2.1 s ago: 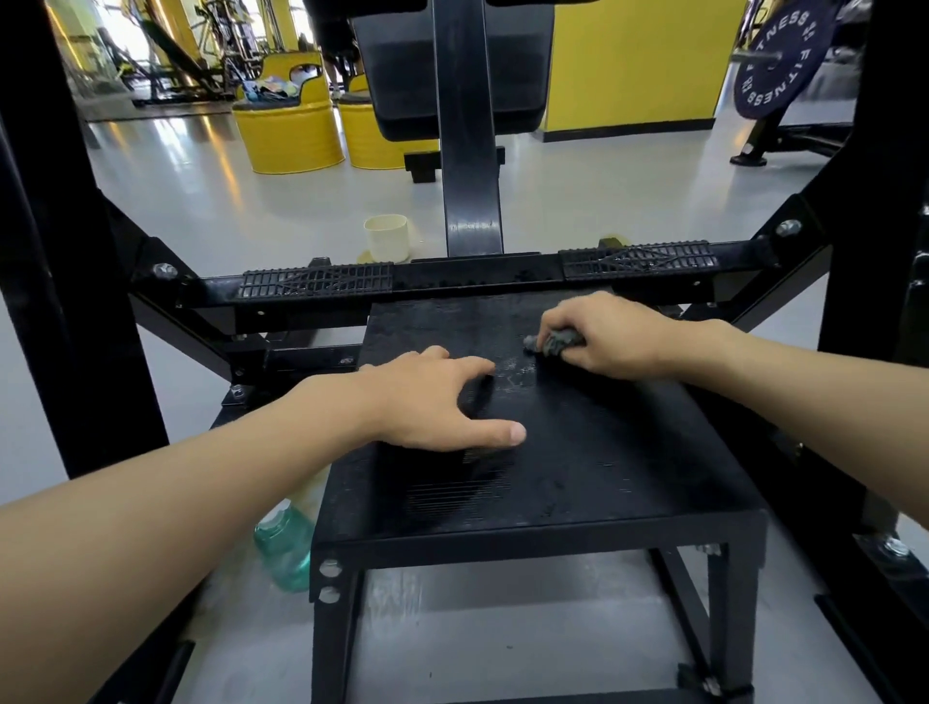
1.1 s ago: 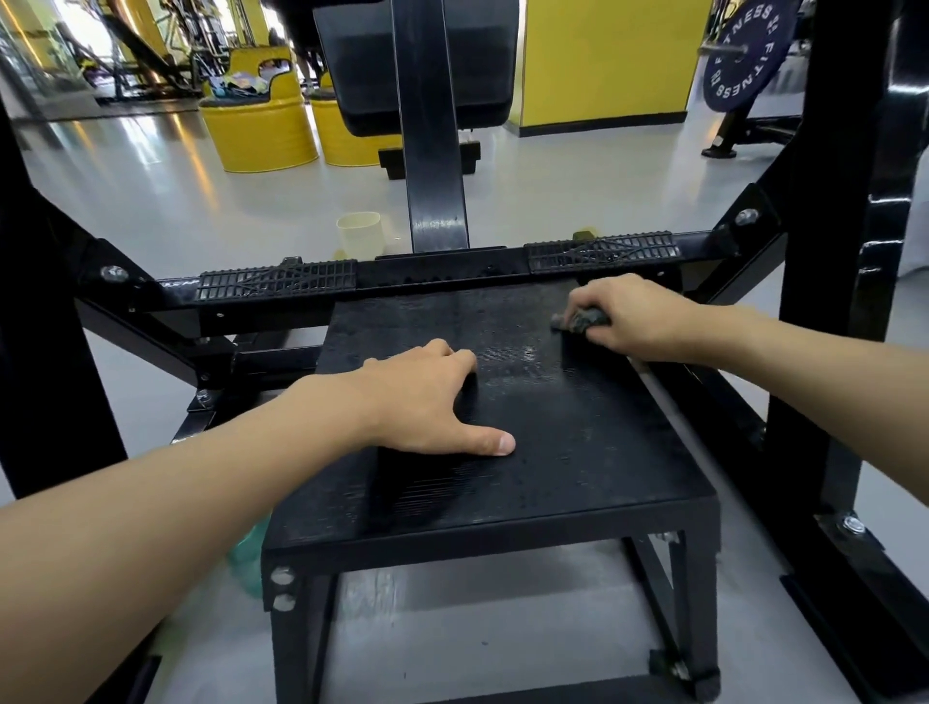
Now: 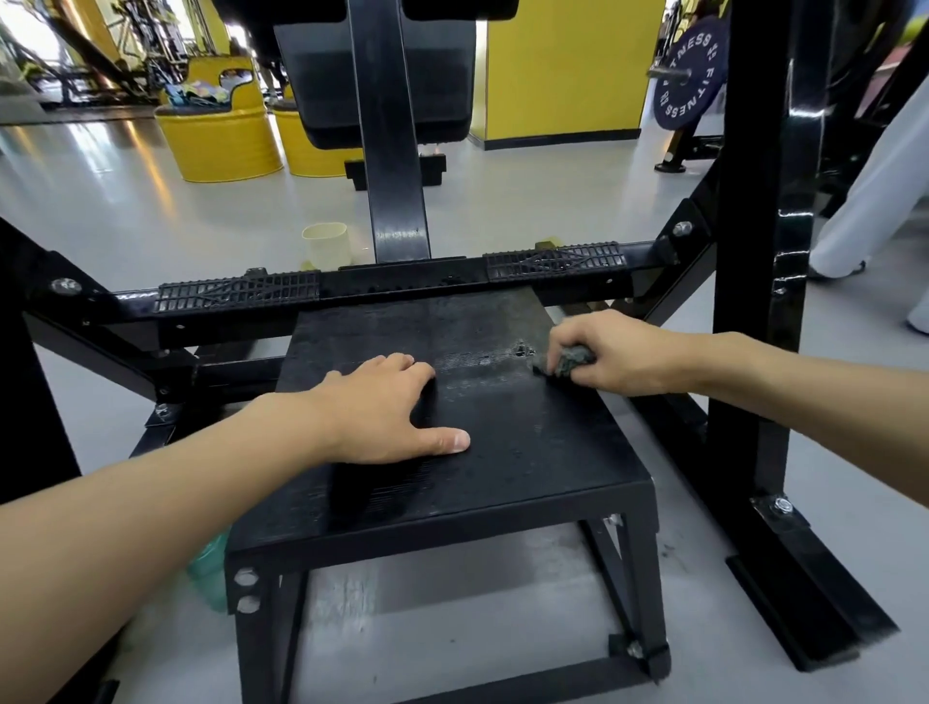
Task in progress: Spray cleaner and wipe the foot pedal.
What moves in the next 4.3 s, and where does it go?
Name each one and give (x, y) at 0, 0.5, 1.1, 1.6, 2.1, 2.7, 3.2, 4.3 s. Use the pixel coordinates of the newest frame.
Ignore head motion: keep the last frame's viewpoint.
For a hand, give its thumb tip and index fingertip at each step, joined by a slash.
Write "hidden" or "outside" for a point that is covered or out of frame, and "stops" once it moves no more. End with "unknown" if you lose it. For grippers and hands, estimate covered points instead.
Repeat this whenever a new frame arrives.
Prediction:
dark gray rag: (570, 360) (544, 375) (506, 394) (480, 362) (436, 414) (409, 384) (377, 405) (311, 383)
left hand: (471, 441)/(431, 380) (468, 438)/(433, 381) (426, 441)/(425, 385) (408, 437)/(414, 388) (365, 434)/(370, 389) (316, 451)/(332, 395) (309, 458)/(290, 381) (295, 466)/(305, 419)
right hand: (575, 374)/(549, 377) (553, 385)/(527, 383) (515, 401)/(483, 397) (492, 367)/(459, 359) (441, 423)/(411, 417) (416, 392)/(393, 384) (384, 413)/(356, 409) (320, 393)/(297, 387)

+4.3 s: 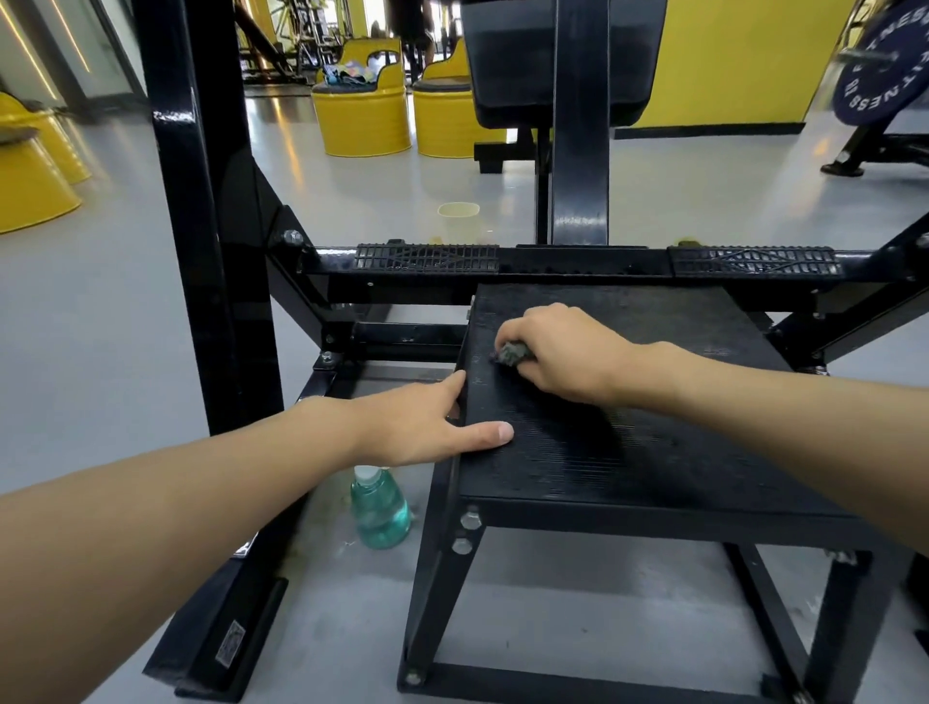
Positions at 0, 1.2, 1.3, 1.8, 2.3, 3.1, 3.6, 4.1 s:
dark gray rag: (511, 353) (519, 399) (526, 383) (571, 427) (625, 390) (717, 431) (780, 423) (844, 477)
left hand: (518, 429)/(497, 386) (455, 388)/(471, 356) (461, 386)/(472, 355) (482, 384)/(508, 357) (536, 386)/(562, 365) (622, 410)/(647, 391) (659, 420)/(683, 401) (647, 418)/(685, 412)
right hand: (520, 364)/(495, 355) (529, 410)/(494, 404) (534, 395)/(504, 385) (579, 442)/(540, 434) (632, 409)/(601, 395) (727, 450)/(686, 439) (785, 441)/(749, 426) (851, 495)/(799, 461)

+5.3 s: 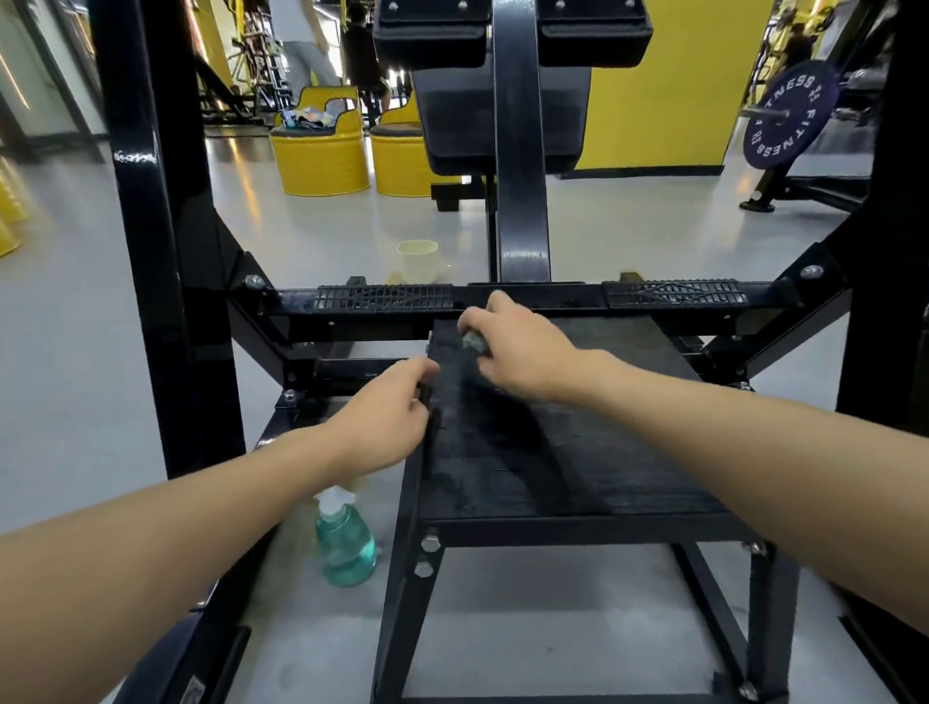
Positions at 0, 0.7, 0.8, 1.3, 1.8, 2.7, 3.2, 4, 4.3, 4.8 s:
dark gray rag: (475, 343) (447, 333) (445, 344) (451, 429) (469, 425) (520, 352) (547, 381) (586, 403) (606, 385) (626, 316)
left hand: (413, 398)/(445, 369) (427, 388)/(442, 371) (415, 382)/(437, 365) (407, 396)/(441, 373) (417, 387)/(457, 372) (449, 395)/(465, 392) (494, 387)/(510, 375) (547, 394)/(559, 380) (570, 396)/(582, 374) (602, 416)/(580, 385)
right hand: (474, 363)/(460, 333) (468, 344)/(450, 336) (468, 354)/(445, 346) (476, 429)/(438, 427) (507, 425)/(466, 429) (538, 360)/(534, 362) (571, 389)/(551, 387) (617, 409)/(586, 405) (638, 403)/(613, 395) (649, 321)/(618, 316)

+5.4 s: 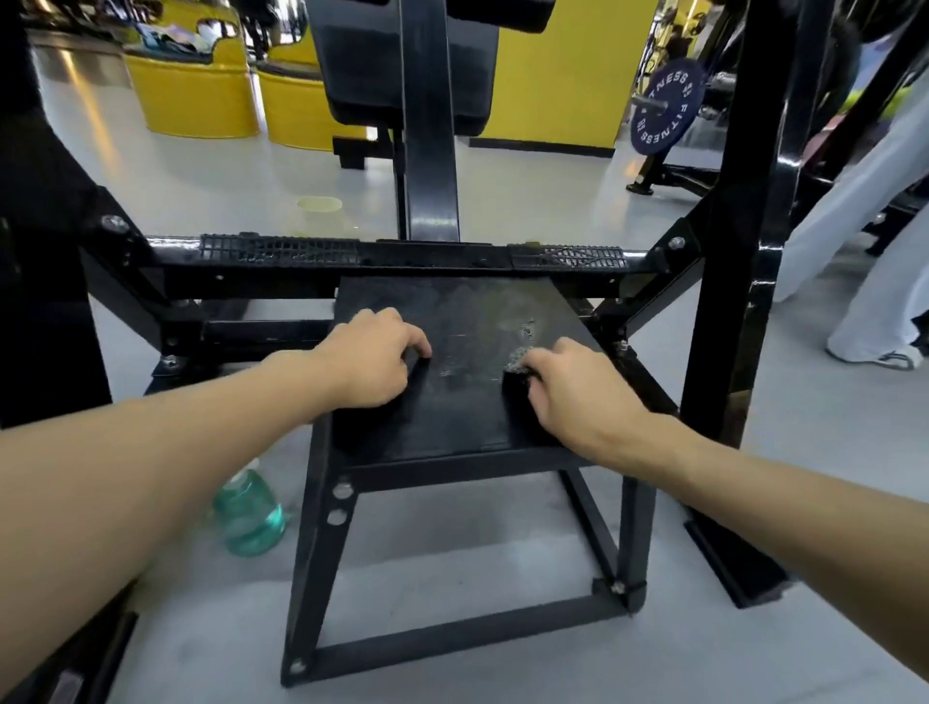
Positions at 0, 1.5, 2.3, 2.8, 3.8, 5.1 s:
dark gray rag: (518, 363) (248, 327) (313, 271) (356, 271) (203, 230) (198, 229)
green spray bottle: (247, 509) (230, 489) (148, 350) (215, 338) (168, 313) (149, 307)
left hand: (396, 356)/(433, 357) (227, 454)/(182, 454) (181, 266)/(205, 260) (257, 248)/(280, 232) (182, 248)/(192, 244) (181, 228)/(194, 240)
right hand: (532, 372)/(525, 370) (256, 321)/(242, 312) (327, 276)/(320, 258) (368, 266)/(367, 246) (229, 274)/(213, 256) (212, 262)/(194, 252)

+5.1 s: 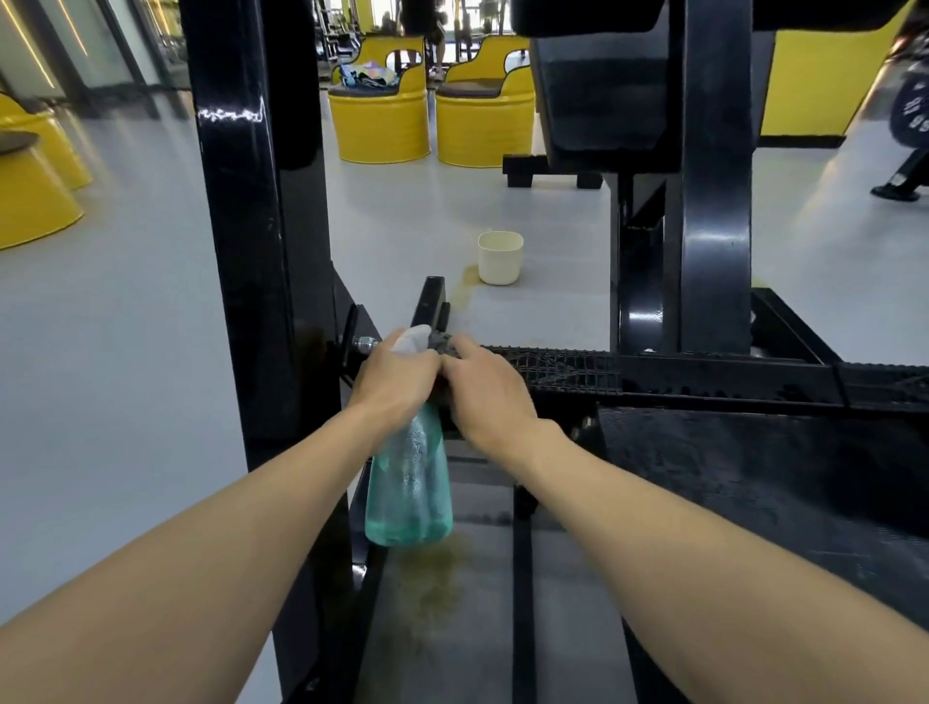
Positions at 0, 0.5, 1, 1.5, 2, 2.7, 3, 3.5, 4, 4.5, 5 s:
dark gray rag: (443, 344) (672, 348) outside outside outside outside (888, 367) (873, 372) (890, 360) hidden hidden
green spray bottle: (408, 464) (506, 457) (802, 470) outside (842, 437) (828, 445) (826, 444) (812, 439) (828, 443) hidden hidden
left hand: (440, 362)/(441, 361) (599, 342)/(589, 350) outside/(918, 391) outside (905, 340)/(919, 348) (885, 360)/(898, 350) (900, 360)/(900, 360) (881, 356)/(877, 360) (890, 349)/(868, 350) unknown
right hand: (455, 384)/(436, 369) (702, 378)/(680, 357) outside outside outside outside (915, 405)/(871, 376) (883, 413)/(836, 381) (926, 395)/(871, 367) unknown

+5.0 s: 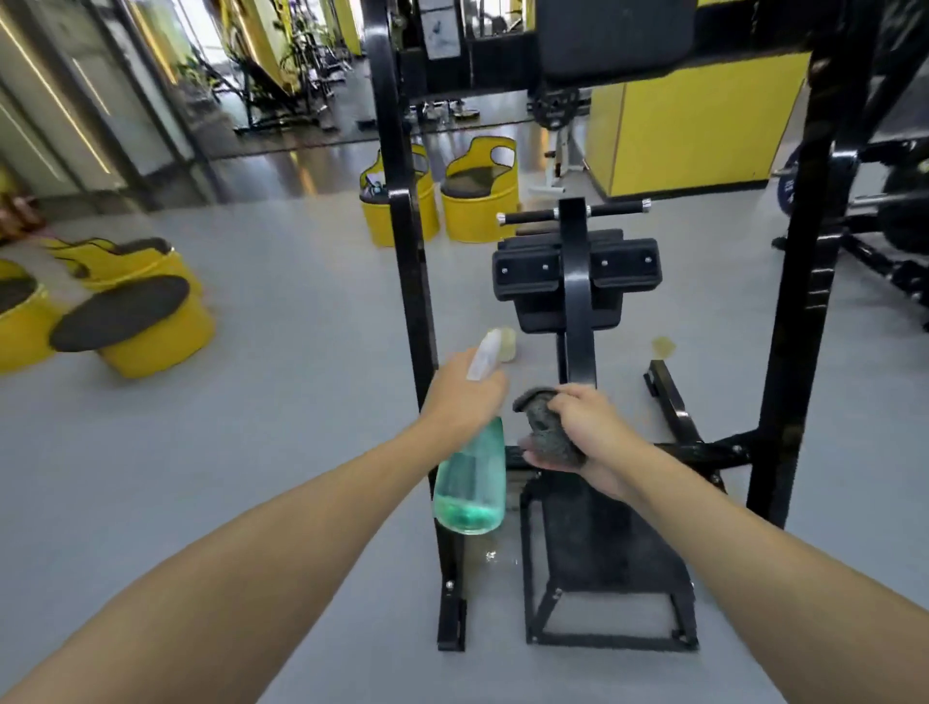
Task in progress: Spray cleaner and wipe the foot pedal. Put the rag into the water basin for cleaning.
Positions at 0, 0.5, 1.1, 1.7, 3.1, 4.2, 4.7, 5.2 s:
dark gray rag: (546, 427) (199, 376) (192, 252) (332, 181) (485, 306) (494, 296) (490, 296) (488, 300)
green spray bottle: (472, 457) (106, 399) (147, 234) (297, 154) (468, 296) stops
left hand: (498, 376)/(494, 390) (147, 318)/(130, 322) (178, 219)/(177, 223) (332, 164)/(328, 166) (491, 306)/(489, 303) (502, 283)/(500, 284) (504, 269)/(505, 272) (496, 286)/(498, 286)
right hand: (554, 409)/(531, 405) (174, 345)/(172, 355) (172, 231)/(176, 239) (332, 170)/(330, 172) (487, 302)/(489, 301) (505, 285)/(503, 290) (496, 292)/(495, 295) (499, 291)/(498, 289)

